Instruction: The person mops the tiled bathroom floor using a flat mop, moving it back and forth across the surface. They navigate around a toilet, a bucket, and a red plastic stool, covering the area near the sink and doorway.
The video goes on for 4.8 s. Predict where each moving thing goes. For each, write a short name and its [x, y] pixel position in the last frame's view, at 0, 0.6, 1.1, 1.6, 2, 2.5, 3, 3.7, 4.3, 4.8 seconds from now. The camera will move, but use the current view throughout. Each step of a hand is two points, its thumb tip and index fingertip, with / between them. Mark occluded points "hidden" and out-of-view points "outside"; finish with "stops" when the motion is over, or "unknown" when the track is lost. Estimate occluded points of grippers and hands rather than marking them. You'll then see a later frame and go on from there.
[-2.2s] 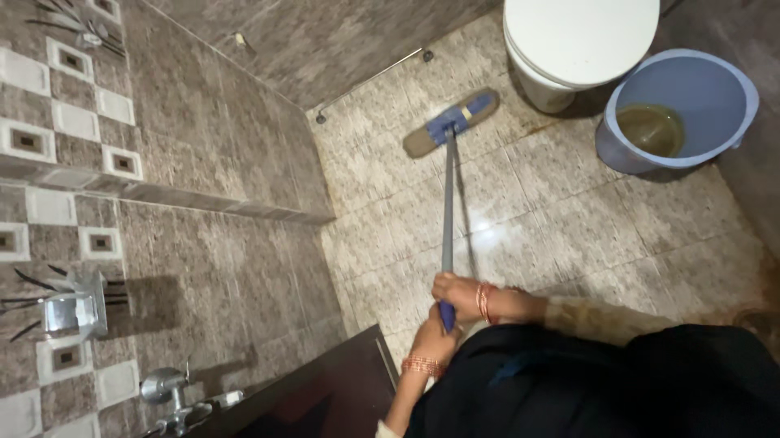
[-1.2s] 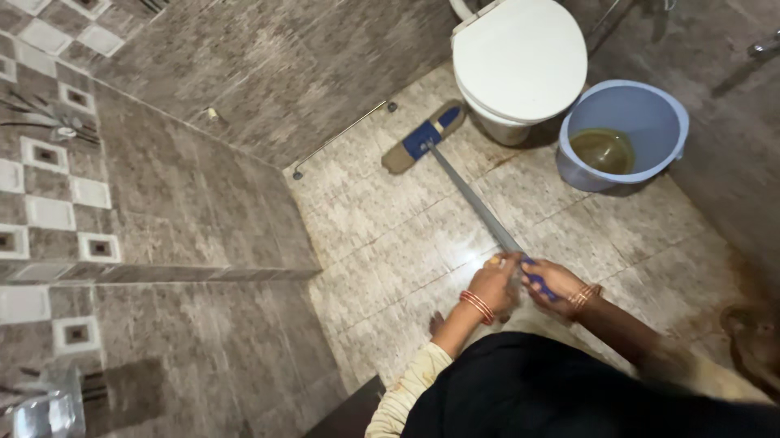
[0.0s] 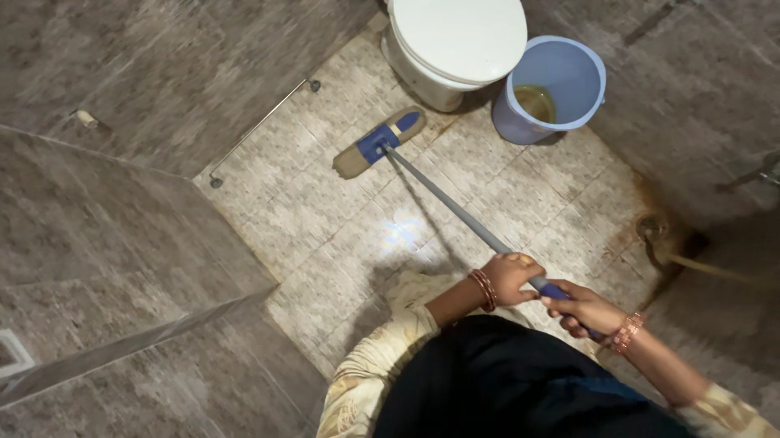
flat mop with grey pole and blue head: [445, 200] [440, 196] [541, 349] [462, 281] [493, 326] [436, 297] [408, 273] [395, 265] [385, 305] [369, 268]
left hand: [535, 297]/[541, 275] [495, 287]/[502, 267] outside/[652, 433] [528, 367]/[528, 340] [591, 428]/[588, 402] [522, 400]/[531, 371] [494, 385]/[503, 344] [507, 377]/[506, 329] [505, 428]/[484, 378] [460, 374]/[451, 341]
right hand: [547, 302]/[540, 290] [496, 290]/[497, 288] outside [530, 380]/[528, 371] outside/[593, 425] [534, 407]/[531, 392] [490, 349]/[490, 351] [487, 335]/[484, 343] [461, 347]/[457, 354] [436, 310]/[436, 318]

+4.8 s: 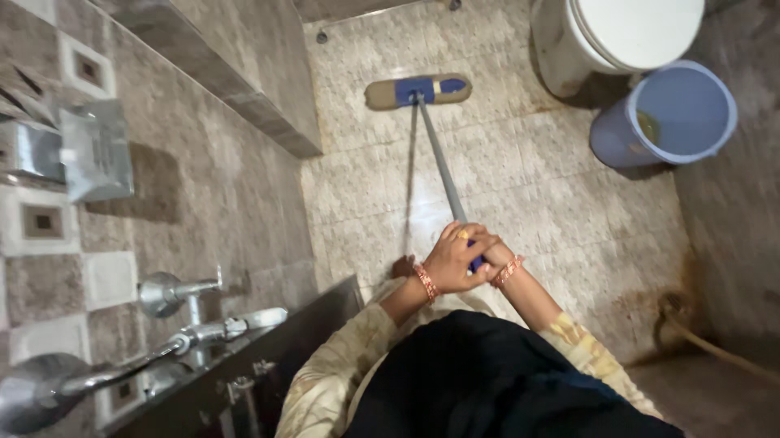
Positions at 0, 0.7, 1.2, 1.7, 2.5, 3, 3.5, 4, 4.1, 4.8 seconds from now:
flat mop with grey pole and blue head: [439, 155] [433, 200] [410, 158] [394, 107] [391, 94] [387, 147] [376, 139] [395, 288] [397, 292] [432, 322]
left hand: [488, 269]/[494, 238] [495, 338]/[489, 292] [474, 271]/[467, 232] [456, 217]/[446, 187] [432, 183]/[422, 157] [403, 242]/[387, 217] [391, 255]/[372, 239] outside/[366, 419] outside/[368, 418] outside
right hand: [466, 233]/[461, 241] [464, 275]/[455, 282] [449, 236]/[443, 238] [441, 193]/[432, 193] [404, 168]/[397, 174] [378, 241]/[378, 252] [409, 236]/[386, 218] [378, 421]/[371, 410] [383, 424]/[375, 412] outside/[405, 427]

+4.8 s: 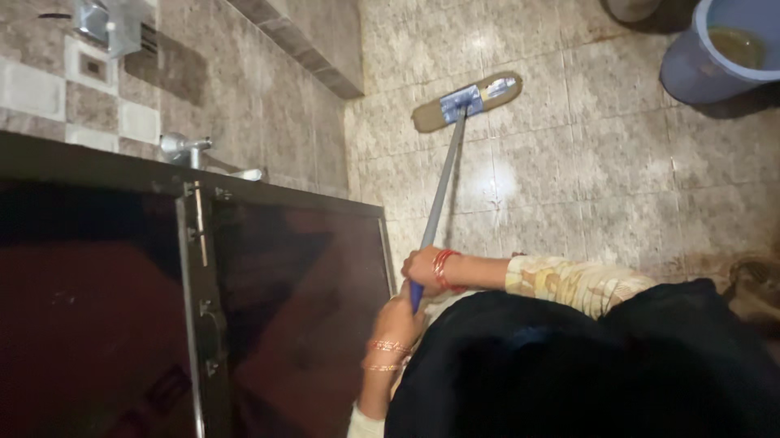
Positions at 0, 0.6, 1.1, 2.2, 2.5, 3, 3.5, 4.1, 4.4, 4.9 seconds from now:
flat mop with grey pole and blue head: [445, 179] [480, 128] [484, 163] [519, 189] [540, 179] [586, 136] [601, 209] [661, 205] [686, 263] [757, 230]
left hand: [424, 309]/[407, 280] [470, 251]/[462, 229] [437, 304]/[428, 266] [432, 314]/[433, 272] [458, 302]/[459, 269] [494, 244]/[499, 214] [469, 313]/[481, 273] [533, 288]/[547, 261] [544, 343]/[560, 304] [629, 301]/[641, 270]
right hand: [420, 287]/[415, 275] [468, 233]/[457, 224] [434, 281]/[433, 268] [442, 288]/[441, 277] [466, 280]/[462, 269] [506, 225]/[505, 215] [484, 289]/[484, 279] [549, 271]/[549, 261] [561, 318]/[561, 309] [641, 280]/[643, 271]

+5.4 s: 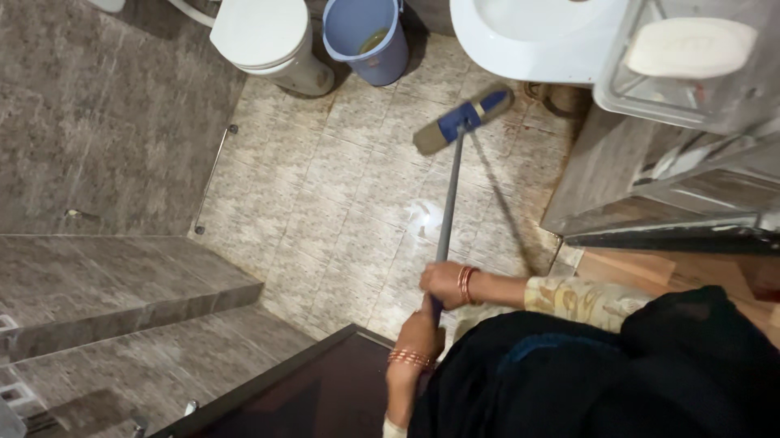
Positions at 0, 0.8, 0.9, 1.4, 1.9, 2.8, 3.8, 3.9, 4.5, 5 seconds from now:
flat mop with grey pole and blue head: [452, 191] [519, 268] [538, 302] [594, 392] [619, 328] [589, 345] [644, 420] [661, 434] outside outside
left hand: [441, 328]/[424, 291] [528, 410]/[508, 378] outside/[526, 432] outside outside [667, 431]/[668, 412] outside outside outside outside
right hand: [441, 299]/[433, 292] [516, 372]/[506, 366] [533, 420]/[520, 415] outside [645, 421]/[640, 407] outside/[661, 410] outside outside outside outside

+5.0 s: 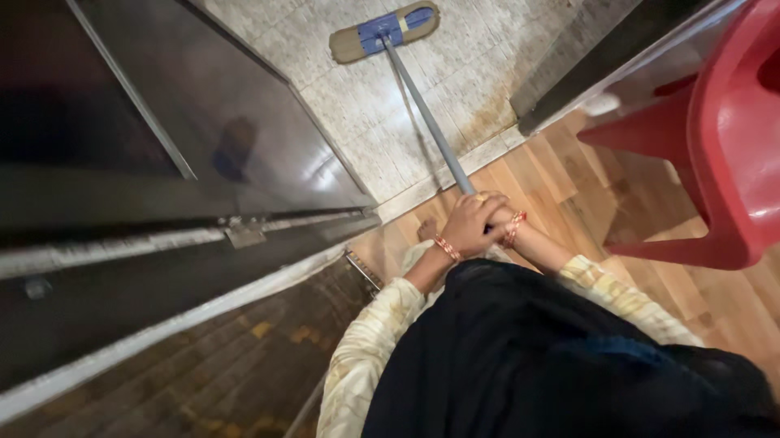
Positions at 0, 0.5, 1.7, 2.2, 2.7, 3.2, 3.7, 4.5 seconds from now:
flat mop with grey pole and blue head: [425, 113] [480, 185] [446, 208] [365, 119] [313, 154] [303, 15] [294, 29] [324, 41]
left hand: [511, 227]/[505, 202] [615, 312]/[616, 265] [514, 318]/[512, 286] [420, 230]/[412, 198] [330, 286]/[328, 258] [335, 124]/[330, 99] [308, 132]/[297, 119] [358, 156]/[348, 140]
right hand: [473, 204]/[463, 198] [560, 263]/[540, 254] [465, 289]/[456, 293] [395, 204]/[393, 209] [317, 271]/[310, 273] [324, 123]/[322, 128] [300, 168]/[294, 172] [341, 159]/[339, 165]

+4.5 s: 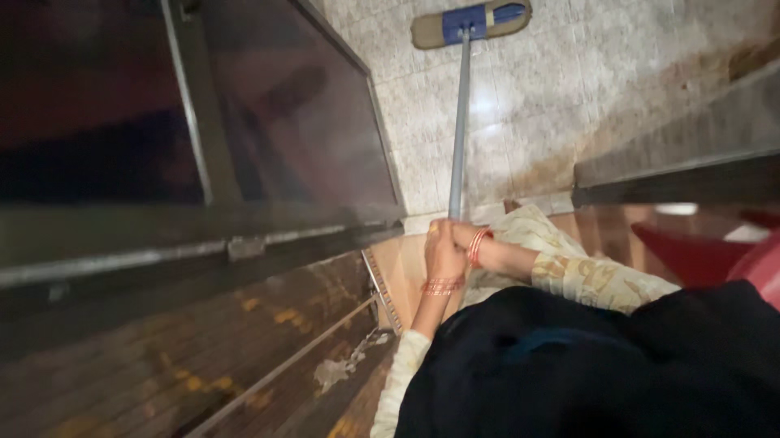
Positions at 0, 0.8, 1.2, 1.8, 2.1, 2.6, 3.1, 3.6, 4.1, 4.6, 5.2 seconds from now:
flat mop with grey pole and blue head: [462, 116] [462, 139] [460, 143] [445, 279] [464, 211] [474, 176] [447, 248] [468, 111] [448, 162] [439, 91] [484, 74]
left hand: [456, 243]/[453, 224] [445, 270]/[433, 252] [450, 267]/[437, 253] outside/[393, 426] [431, 362]/[416, 343] [446, 308]/[441, 297] [411, 410]/[402, 390] [458, 235]/[444, 218] [418, 315]/[407, 291] [410, 224]/[395, 208] [493, 209]/[519, 176]
right hand: [435, 225]/[430, 229] [439, 266]/[432, 264] [459, 253]/[443, 232] [413, 397]/[409, 389] [433, 327]/[428, 319] [442, 294]/[437, 282] [408, 392]/[404, 383] [457, 230]/[447, 216] [422, 298]/[414, 295] [417, 209]/[403, 190] [501, 196]/[499, 194]

